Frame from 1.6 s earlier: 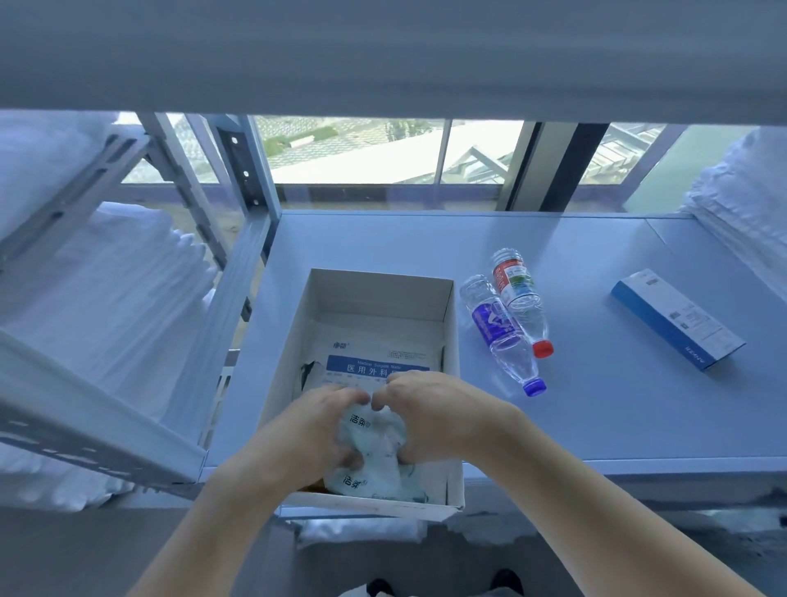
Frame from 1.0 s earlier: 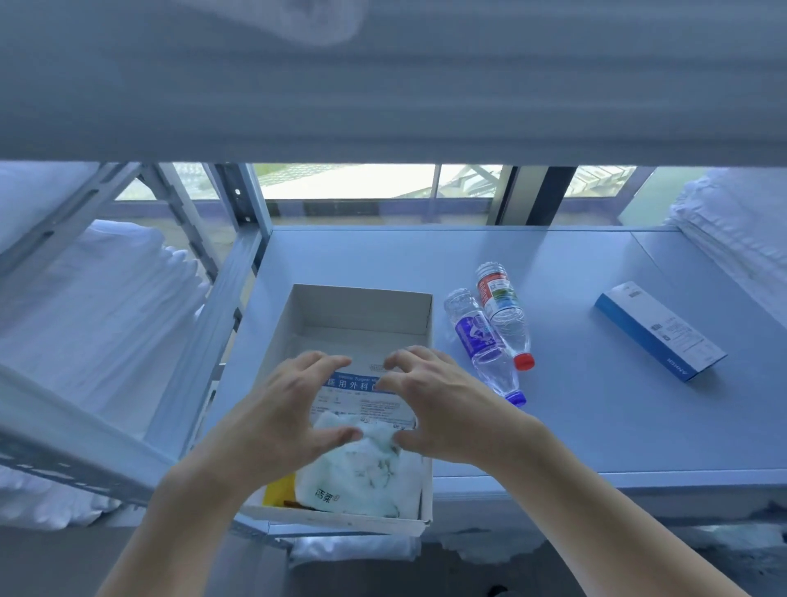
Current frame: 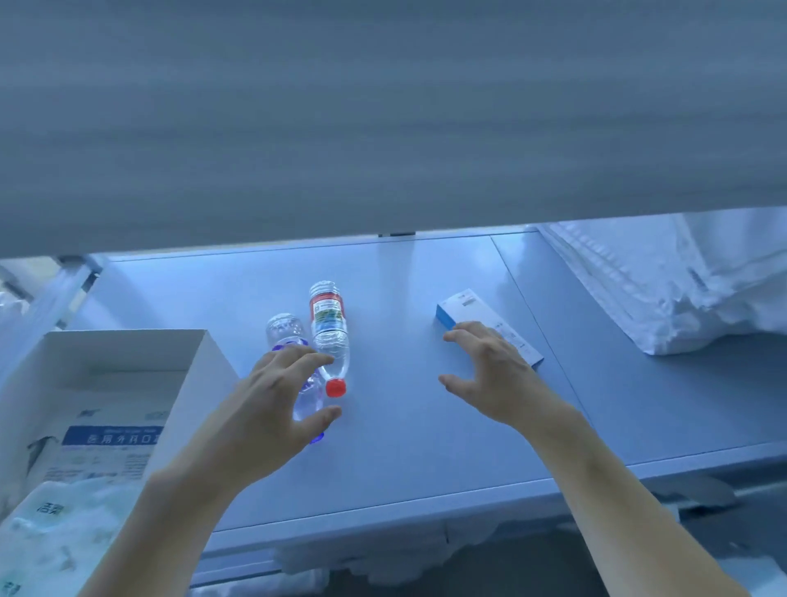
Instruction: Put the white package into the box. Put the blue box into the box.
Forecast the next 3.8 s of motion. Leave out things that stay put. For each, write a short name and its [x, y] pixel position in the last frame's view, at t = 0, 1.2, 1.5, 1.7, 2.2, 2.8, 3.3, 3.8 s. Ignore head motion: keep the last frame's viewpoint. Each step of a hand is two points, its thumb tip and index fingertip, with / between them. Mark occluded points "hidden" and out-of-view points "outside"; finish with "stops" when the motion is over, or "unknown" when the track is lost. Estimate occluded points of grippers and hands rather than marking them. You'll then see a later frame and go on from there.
blue and white carton: [487, 325] [365, 339] [223, 372] [126, 384] [9, 400] [48, 399] [44, 404] [22, 408]
left hand: [339, 410]/[333, 359] [321, 404]/[320, 339] [214, 407]/[204, 327] [135, 413]/[122, 336] [52, 423]/[46, 345] [100, 420]/[100, 346] [103, 415]/[96, 373] [59, 403]/[79, 392]
right hand: [442, 373]/[446, 333] [402, 381]/[386, 323] [283, 403]/[249, 341] [200, 413]/[163, 349] [101, 426]/[74, 362] [148, 420]/[133, 364] [168, 409]/[155, 367] [176, 399]/[163, 386]

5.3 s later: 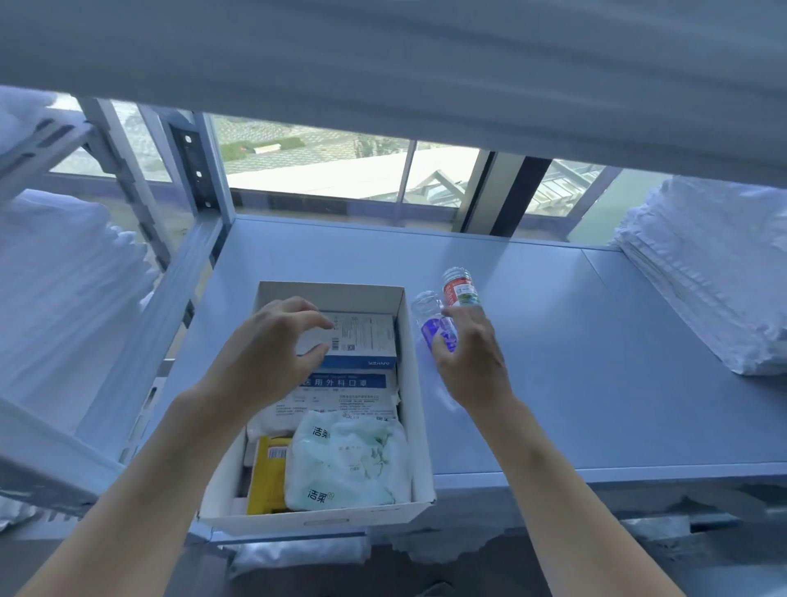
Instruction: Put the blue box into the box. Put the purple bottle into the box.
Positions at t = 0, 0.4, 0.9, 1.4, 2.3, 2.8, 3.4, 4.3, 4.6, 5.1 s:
purple-label bottle: [437, 332] [440, 337] [443, 299] [354, 324] [327, 361] [326, 372] [317, 384] [263, 415] [280, 400] [290, 394]
left hand: [327, 345]/[330, 325] [332, 332]/[342, 320] [328, 333]/[334, 307] [334, 343]/[333, 282] [328, 391]/[314, 337] [331, 401]/[316, 356] [279, 335]/[294, 345] [273, 409]/[281, 395] [288, 387]/[297, 376] [439, 346]/[445, 336]
right hand: [441, 337]/[443, 317] [436, 364]/[459, 338] [443, 335]/[462, 298] [376, 356]/[368, 289] [345, 377]/[338, 342] [356, 372]/[323, 348] [344, 374]/[308, 356] [332, 363]/[305, 326] [392, 351]/[372, 327] [495, 338]/[485, 311]

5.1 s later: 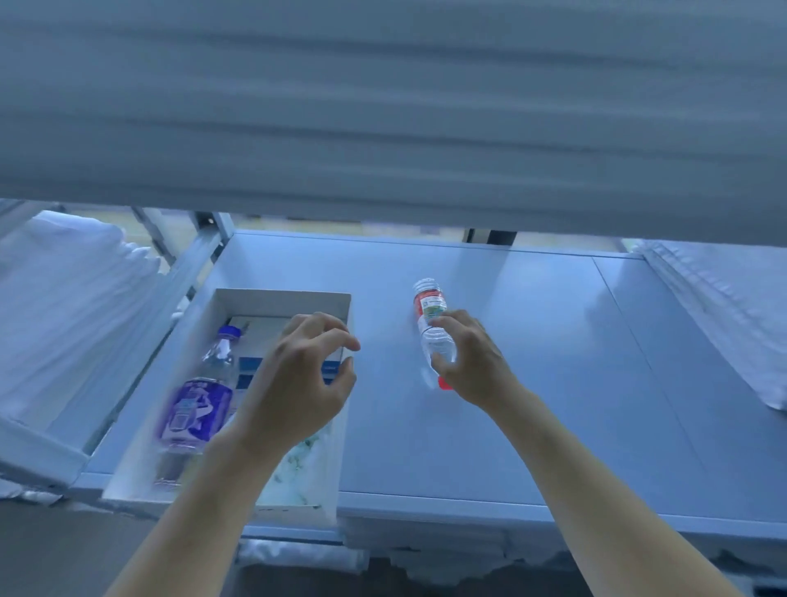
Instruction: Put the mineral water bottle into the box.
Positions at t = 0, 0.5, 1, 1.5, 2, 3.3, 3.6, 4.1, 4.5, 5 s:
red-label mineral water bottle: [433, 324] [435, 322] [467, 388] [530, 424] [535, 424] [282, 376] [267, 382] [254, 365] [244, 400] [240, 412]
left hand: [347, 363]/[354, 352] [403, 396]/[412, 381] [455, 412]/[454, 359] [505, 440]/[519, 400] [518, 436]/[523, 396] [219, 387]/[229, 360] [210, 407]/[214, 373] [257, 419]/[231, 365] [258, 443]/[209, 403] [263, 448]/[213, 412]
right hand: [439, 355]/[434, 326] [429, 357]/[445, 333] [483, 415]/[474, 373] [558, 454]/[545, 406] [550, 451]/[546, 408] [320, 375]/[295, 339] [313, 355]/[265, 334] [312, 340]/[257, 312] [292, 367]/[234, 358] [270, 378]/[223, 372]

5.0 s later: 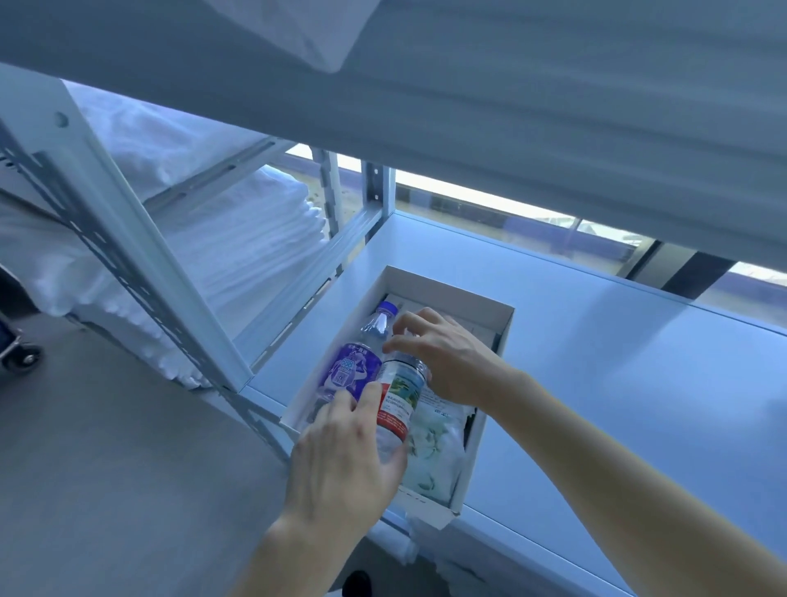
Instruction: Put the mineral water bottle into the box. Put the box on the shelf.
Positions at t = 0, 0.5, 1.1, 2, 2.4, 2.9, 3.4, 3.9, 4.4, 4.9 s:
white and green tissue package: [433, 446] [433, 446] [433, 446] [512, 421] [519, 440] [554, 470] [548, 464] [547, 441] [553, 446] [553, 480]
blue and white carton: [473, 335] [473, 335] [473, 335] [622, 424] [650, 469] [727, 524] [730, 508] [731, 484] [733, 485] [741, 521]
purple-label bottle: [350, 369] [350, 369] [350, 369] [521, 339] [551, 361] [570, 380] [567, 372] [578, 361] [580, 364] [570, 379]
red-label mineral water bottle: [400, 391] [400, 393] [413, 400] [523, 382] [545, 407] [580, 437] [579, 432] [587, 414] [586, 416] [589, 445]
open white cardboard box: [403, 391] [403, 391] [410, 386] [539, 396] [565, 423] [576, 439] [572, 433] [581, 420] [579, 419] [581, 441]
left hand: [418, 435]/[382, 384] [414, 442]/[373, 389] [493, 491]/[501, 431] [454, 429]/[505, 445] [461, 450]/[505, 465] [536, 522]/[532, 503] [520, 492]/[527, 489] [523, 474]/[529, 473] [519, 474]/[525, 465] [544, 514]/[528, 506]
right hand: [419, 365]/[383, 346] [443, 362]/[405, 339] [521, 359]/[508, 374] [623, 486]/[601, 483] [639, 528]/[617, 515] [670, 573]/[678, 563] [661, 568]/[665, 554] [663, 547]/[667, 534] [677, 564]/[676, 540] [687, 576]/[686, 562]

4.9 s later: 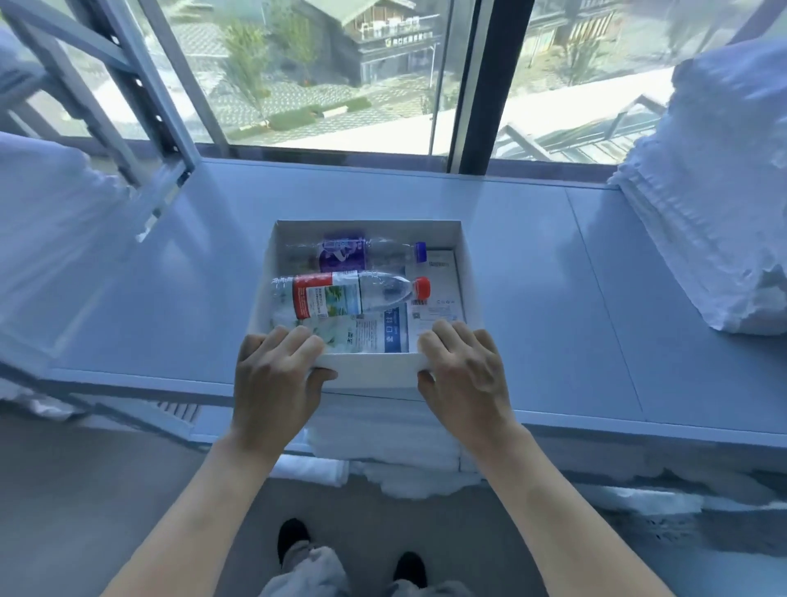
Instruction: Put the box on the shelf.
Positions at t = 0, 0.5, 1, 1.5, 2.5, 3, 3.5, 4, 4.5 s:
white and green tissue package: [330, 335] [256, 400] outside hidden hidden hidden hidden hidden hidden
blue and white carton: [434, 303] [372, 326] [143, 474] outside hidden hidden hidden hidden hidden
purple-label bottle: [343, 255] [255, 295] outside hidden hidden hidden hidden hidden hidden
red-label mineral water bottle: [341, 294] [258, 345] outside hidden hidden hidden hidden hidden hidden
open white cardboard box: [366, 303] [293, 351] outside hidden hidden hidden hidden hidden hidden
left hand: [333, 366]/[309, 362] [264, 434]/[233, 439] outside unknown
right hand: [443, 367]/[431, 355] [391, 407]/[382, 397] outside outside unknown

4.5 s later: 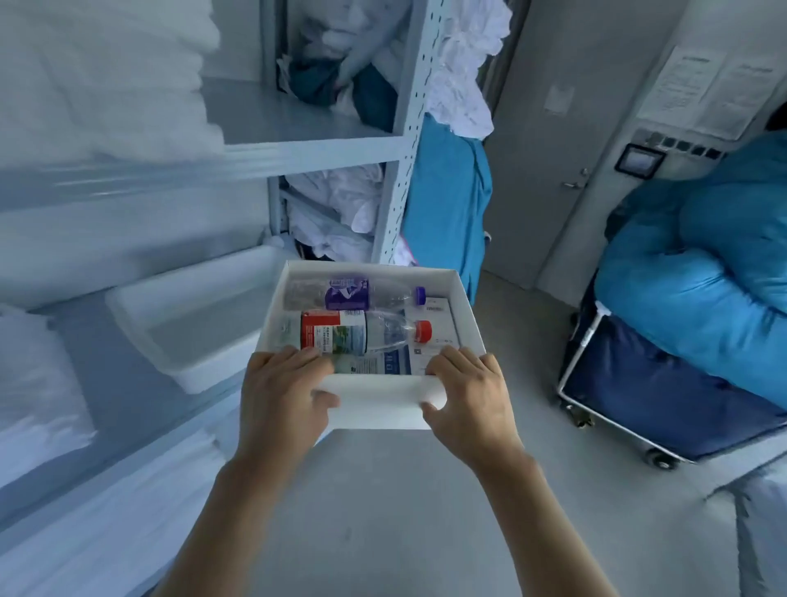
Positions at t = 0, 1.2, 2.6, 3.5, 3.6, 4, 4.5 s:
white and green tissue package: [347, 364] [277, 296] [185, 272] [205, 297] [205, 300] [200, 310] [192, 314]
blue and white carton: [434, 334] [329, 250] [241, 232] [244, 261] [244, 264] [237, 274] [231, 280]
purple-label bottle: [348, 294] [261, 244] [167, 228] [184, 261] [184, 265] [180, 275] [175, 280]
red-label mineral water bottle: [348, 332] [272, 272] [180, 252] [198, 278] [198, 282] [193, 293] [187, 296]
open white cardboard box: [371, 342] [290, 274] [202, 258] [213, 281] [213, 284] [206, 292] [201, 298]
left hand: [327, 406]/[321, 386] [281, 323]/[271, 310] [194, 302]/[181, 284] [210, 320]/[206, 304] [210, 324]/[207, 308] [203, 333]/[202, 321] [193, 334]/[191, 325]
right hand: [430, 408]/[435, 382] [345, 302]/[339, 280] [258, 277]/[250, 260] [263, 299]/[259, 283] [262, 302]/[258, 287] [258, 311]/[253, 297] [247, 316]/[242, 305]

